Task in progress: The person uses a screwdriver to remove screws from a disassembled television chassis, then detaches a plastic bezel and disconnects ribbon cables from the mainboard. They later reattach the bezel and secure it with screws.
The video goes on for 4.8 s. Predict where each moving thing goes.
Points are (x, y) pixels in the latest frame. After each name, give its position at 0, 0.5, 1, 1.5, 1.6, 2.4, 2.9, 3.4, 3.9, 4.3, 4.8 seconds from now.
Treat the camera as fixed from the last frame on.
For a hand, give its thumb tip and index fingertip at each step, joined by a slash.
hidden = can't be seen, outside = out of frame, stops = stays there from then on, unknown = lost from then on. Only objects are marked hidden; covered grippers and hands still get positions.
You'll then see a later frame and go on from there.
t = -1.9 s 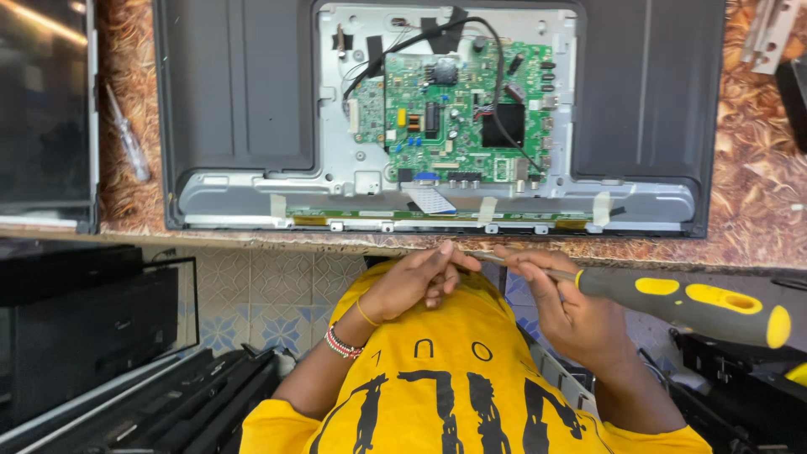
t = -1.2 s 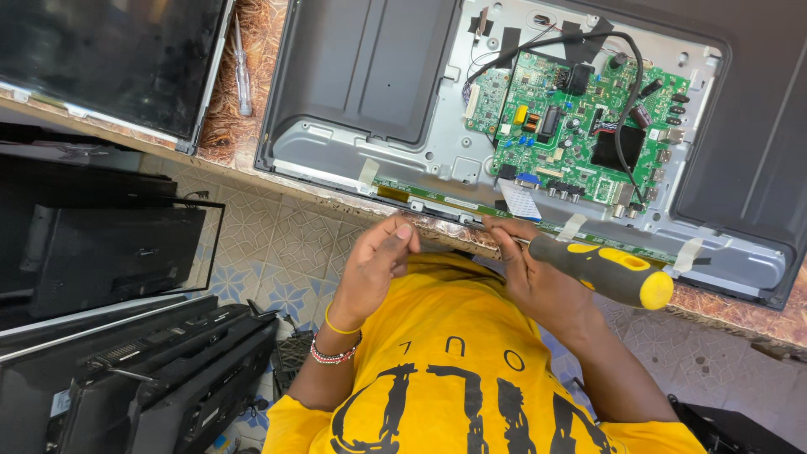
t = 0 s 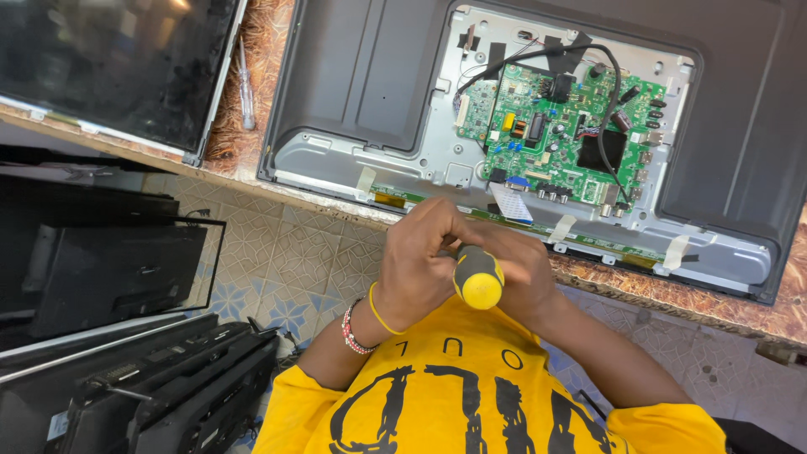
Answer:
yellow and black screwdriver: (473, 265) (486, 267) (519, 262) (594, 254) (615, 260) outside outside outside outside outside outside
left hand: (505, 262)/(490, 233) (495, 263)/(493, 237) (453, 258)/(435, 236) (465, 236)/(461, 220) (469, 240)/(469, 231) (741, 297)/(738, 279) outside outside outside outside outside
right hand: (454, 268)/(457, 242) (450, 261)/(459, 216) (475, 247)/(473, 225) (516, 241)/(516, 234) (528, 245)/(530, 235) outside outside outside outside outside outside

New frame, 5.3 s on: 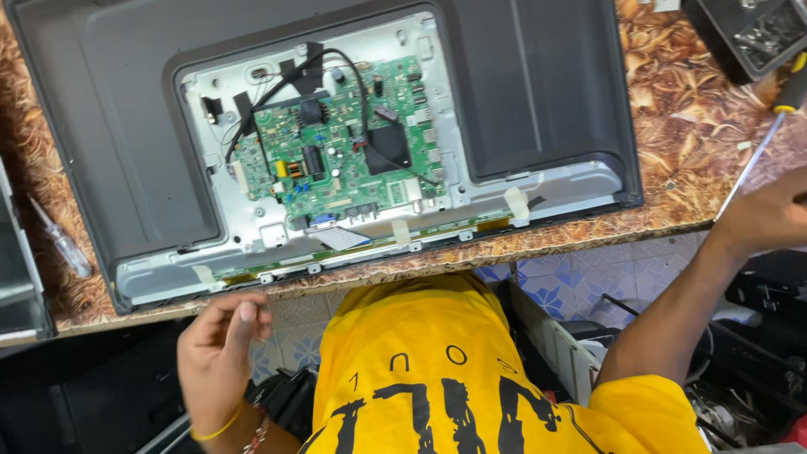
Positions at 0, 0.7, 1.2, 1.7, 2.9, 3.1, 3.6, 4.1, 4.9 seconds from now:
piece of beige masking tape: (517, 206) (514, 204) (515, 201) (561, 181) (552, 179) stops
piece of beige masking tape: (401, 233) (401, 233) (401, 233) (401, 233) (401, 233) (399, 230) (399, 231) (481, 188) (468, 197)
left hand: (252, 308)/(265, 299) (372, 295)/(376, 263) (377, 299)/(377, 261) (364, 300)/(361, 262) (356, 293)/(359, 257) (360, 293)/(366, 257) (365, 296)/(369, 254) (364, 301)/(367, 258) (189, 303)/(153, 298)
right hand: outside/(796, 163) (520, 218)/(523, 222) (528, 202)/(525, 212) (569, 193)/(570, 195) (389, 255)/(395, 251) (392, 248)/(394, 248) (408, 247)/(407, 247) (485, 209)/(482, 210) (305, 288)/(301, 283)

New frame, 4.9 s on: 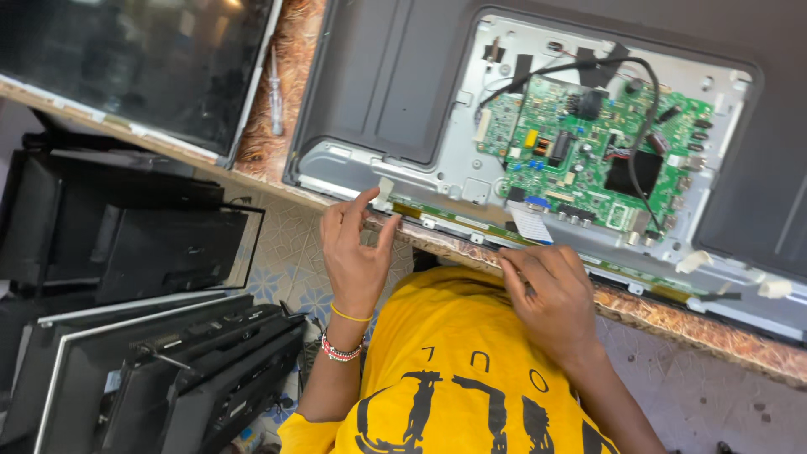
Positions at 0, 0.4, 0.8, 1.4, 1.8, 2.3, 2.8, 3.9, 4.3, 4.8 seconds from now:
piece of beige masking tape: (383, 192) (386, 189) (387, 187) (388, 186) (385, 181) (366, 166) stops
left hand: (397, 214)/(378, 192) (379, 209)/(369, 204) (382, 202)/(378, 207) (377, 201)/(376, 207) (369, 192)/(366, 199) (365, 175)/(358, 178) (473, 243)/(467, 234) (529, 244)/(525, 239) stops
right hand: (501, 259)/(501, 253) (482, 256)/(478, 246) (466, 251)/(462, 233) (464, 246)/(462, 224) (464, 247)/(461, 226) (470, 264)/(466, 246) (587, 269)/(586, 260) (550, 246)/(553, 246) (555, 243)/(567, 241) (560, 241)/(567, 245)

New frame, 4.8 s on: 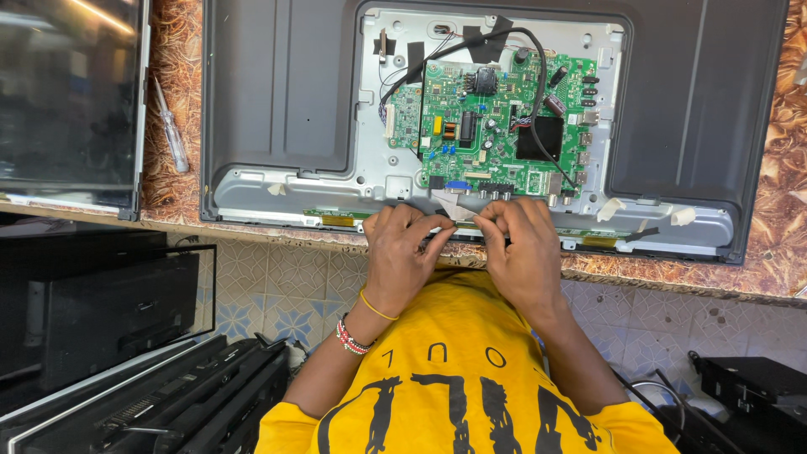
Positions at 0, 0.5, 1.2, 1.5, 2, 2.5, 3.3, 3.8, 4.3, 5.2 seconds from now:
long narrow green circuit strip: (464, 232) (449, 221) (454, 222) (457, 224) (456, 224) (450, 228) (452, 232) stops
left hand: (450, 231)/(448, 225) (382, 232)/(377, 218) (394, 224)/(389, 219) (395, 223)/(389, 223) (397, 226)/(391, 221) (430, 252)/(428, 216) (432, 226)/(429, 225) (435, 226)/(430, 226) (435, 228)/(431, 229) (435, 239)/(429, 232)
right hand: (478, 218)/(486, 220) (518, 239)/(526, 223) (522, 233)/(529, 230) (525, 232)/(530, 229) (524, 232)/(529, 228) (485, 243)/(483, 221) (477, 233)/(487, 224) (482, 232)/(491, 228) (483, 234)/(491, 229) (484, 243)/(495, 226)

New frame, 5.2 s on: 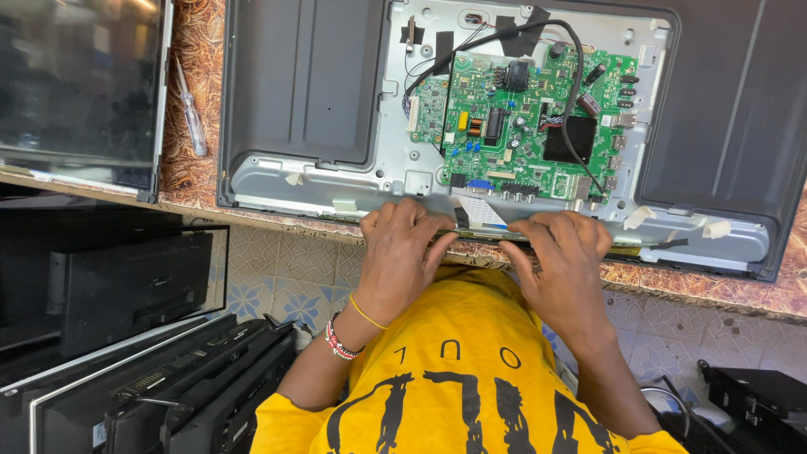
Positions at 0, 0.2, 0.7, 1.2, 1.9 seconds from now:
long narrow green circuit strip: (479, 235) (480, 232) (491, 229) stops
right hand: (504, 244)/(517, 227) (532, 250)/(544, 233) (649, 251)/(646, 242) (654, 248)/(654, 247) (698, 251)/(696, 240)

